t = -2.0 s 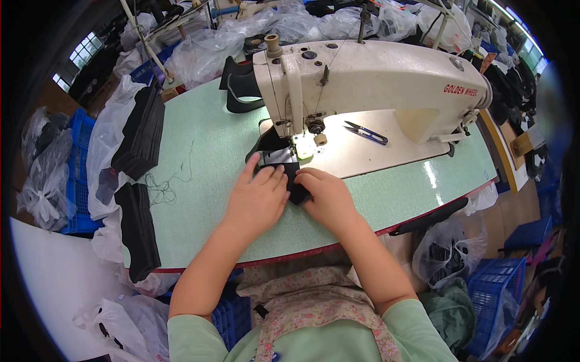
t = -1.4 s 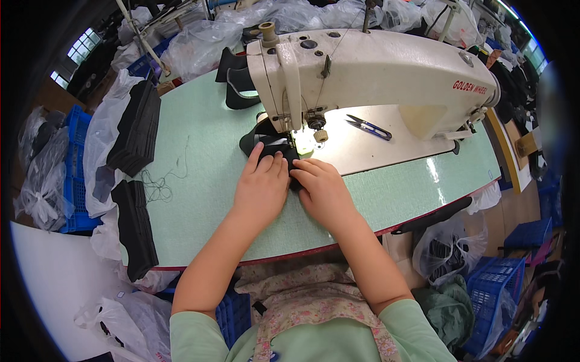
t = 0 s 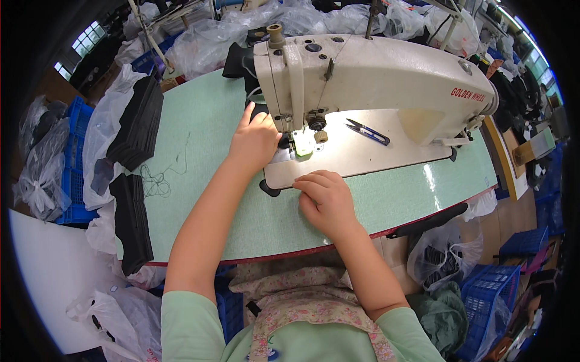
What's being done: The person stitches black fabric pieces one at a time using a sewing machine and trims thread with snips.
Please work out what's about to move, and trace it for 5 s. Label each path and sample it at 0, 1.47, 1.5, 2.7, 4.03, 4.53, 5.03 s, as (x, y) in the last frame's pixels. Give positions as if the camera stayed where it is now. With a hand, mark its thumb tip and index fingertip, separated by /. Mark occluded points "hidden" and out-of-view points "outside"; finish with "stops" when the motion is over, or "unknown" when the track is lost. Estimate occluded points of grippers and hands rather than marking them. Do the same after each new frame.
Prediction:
black fabric piece: (262, 110) (248, 106) stops
black fabric piece: hidden (71, 212) (64, 215) (238, 196) (224, 168) (226, 148) hidden
left hand: (277, 139)/(270, 132) (78, 223)/(68, 208) (74, 231)/(65, 219) (285, 190)/(289, 160) (281, 158)/(276, 139) (281, 141)/(274, 140) (316, 127)/(317, 123)
right hand: (305, 194)/(297, 185) (310, 197)/(301, 190) (309, 197)/(301, 190) (298, 195)/(295, 178) (302, 196)/(298, 186) (305, 196)/(302, 184) (361, 186)/(366, 187)

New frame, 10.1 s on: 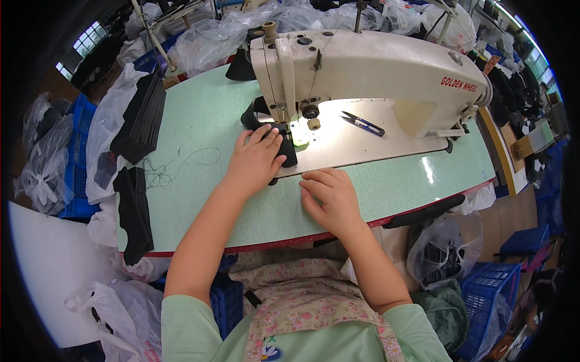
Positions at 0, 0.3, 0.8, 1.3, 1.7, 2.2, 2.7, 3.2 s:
black fabric piece: (267, 129) (263, 114) (258, 97) (267, 109) (267, 109) hidden hidden hidden
blue and black thread snips: (363, 124) (363, 124) (363, 124) (363, 124) (363, 124) (357, 118) (355, 194) (326, 205)
left hand: (281, 159)/(278, 136) (279, 143)/(277, 126) (275, 131)/(266, 125) (269, 137)/(264, 129) (255, 197)/(250, 198) (284, 202)/(282, 202) (355, 178)/(357, 179) (326, 195)/(328, 188)
right hand: (306, 192)/(304, 185) (305, 193)/(304, 185) (307, 189)/(305, 183) (308, 190)/(307, 186) (299, 196)/(303, 195) (355, 131)/(353, 126) (419, 206)/(418, 205) (431, 202)/(436, 195)

